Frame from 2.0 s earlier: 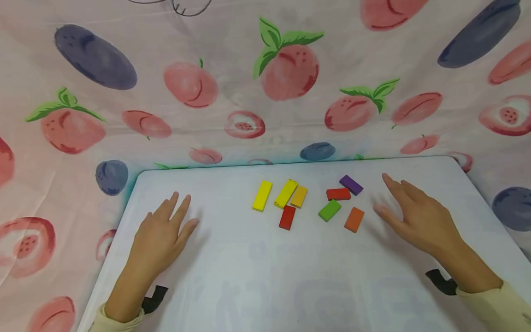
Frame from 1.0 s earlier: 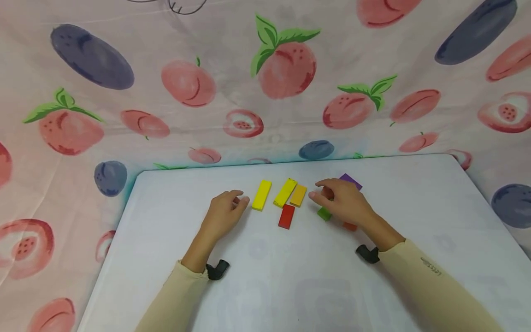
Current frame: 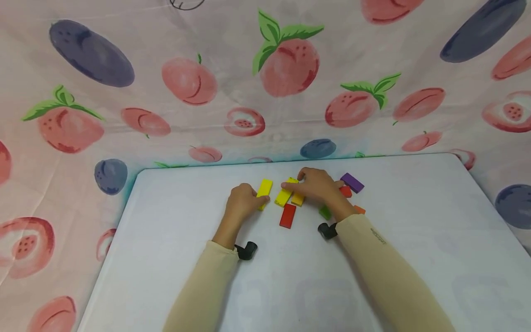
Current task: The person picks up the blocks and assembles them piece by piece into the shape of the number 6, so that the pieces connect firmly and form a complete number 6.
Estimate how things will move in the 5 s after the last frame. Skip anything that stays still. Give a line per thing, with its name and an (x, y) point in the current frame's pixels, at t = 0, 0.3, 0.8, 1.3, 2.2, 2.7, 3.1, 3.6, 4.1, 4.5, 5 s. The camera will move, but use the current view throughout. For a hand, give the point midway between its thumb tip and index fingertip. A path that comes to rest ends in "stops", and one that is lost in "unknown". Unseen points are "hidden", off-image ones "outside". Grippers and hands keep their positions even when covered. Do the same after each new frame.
long yellow block: (263, 195) (264, 195) (255, 201) (239, 203) (242, 213) (243, 219) (246, 222) (247, 223) (248, 222) stops
long yellow block: (286, 192) (286, 192) (286, 192) (286, 192) (265, 192) (271, 187) (263, 188) (260, 191) (259, 190) stops
left hand: (263, 201) (263, 203) (255, 205) (244, 201) (247, 204) (247, 210) (249, 212) (245, 214) (248, 212) stops
right hand: (293, 184) (293, 187) (294, 188) (294, 186) (265, 181) (271, 179) (266, 179) stops

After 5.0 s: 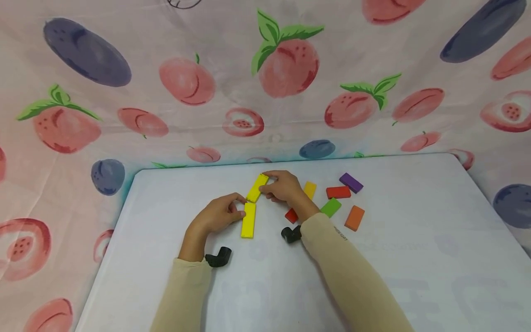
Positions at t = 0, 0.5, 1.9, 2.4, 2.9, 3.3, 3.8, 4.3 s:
right hand: (262, 181) (262, 182) (264, 182) (265, 181) (278, 182) (291, 202) (296, 211) (295, 213)

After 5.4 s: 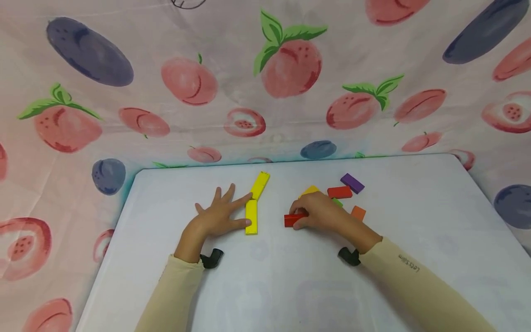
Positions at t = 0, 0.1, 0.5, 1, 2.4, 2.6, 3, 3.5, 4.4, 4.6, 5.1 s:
red block: (295, 220) (295, 221) (287, 230) (279, 236) (272, 233) stops
right hand: (293, 222) (291, 223) (285, 230) (277, 234) (272, 230) (274, 229) stops

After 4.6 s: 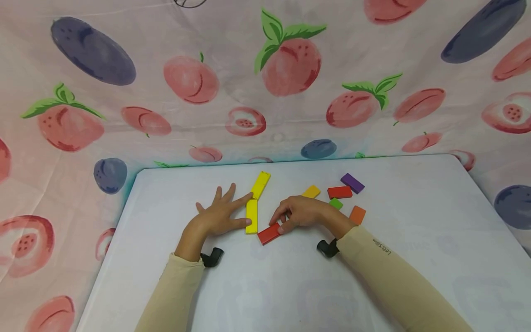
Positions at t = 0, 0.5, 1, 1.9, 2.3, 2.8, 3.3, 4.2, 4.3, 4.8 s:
amber yellow block: (311, 193) (311, 193) (311, 193) (311, 193) (308, 195) (309, 195) (310, 195) (308, 197) (306, 199) (300, 214)
right hand: (275, 228) (276, 227) (275, 223) (302, 190) (305, 191) (305, 194) (308, 197) (302, 201) (301, 202) (292, 213)

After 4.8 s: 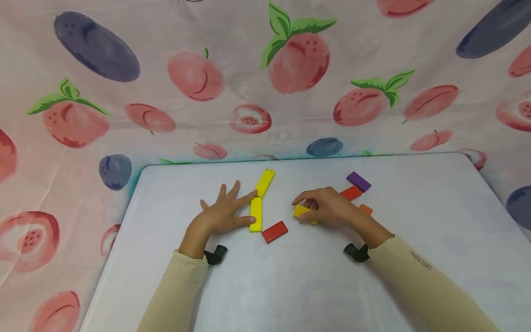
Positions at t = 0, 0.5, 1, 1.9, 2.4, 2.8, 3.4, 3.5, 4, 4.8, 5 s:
amber yellow block: (305, 215) (305, 224) (303, 228) (302, 229) stops
right hand: (297, 213) (297, 221) (295, 224) (300, 224) stops

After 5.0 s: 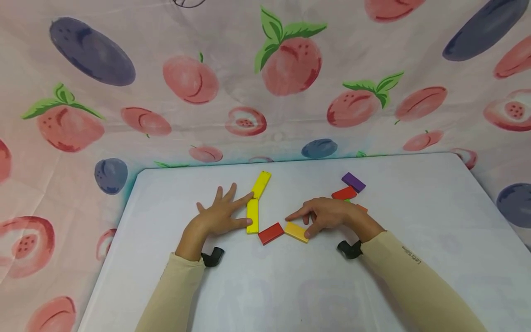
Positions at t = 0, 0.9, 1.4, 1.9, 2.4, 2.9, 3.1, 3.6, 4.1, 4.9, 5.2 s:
purple block: (353, 182) (353, 182) (353, 182) (353, 182) (353, 182) (353, 181) (353, 181) (353, 180) (358, 184) (358, 192) (349, 202)
right hand: (297, 227) (297, 227) (302, 217) (323, 199) (342, 187) (349, 179) (347, 178) (346, 179) (350, 179) (349, 186) (341, 195)

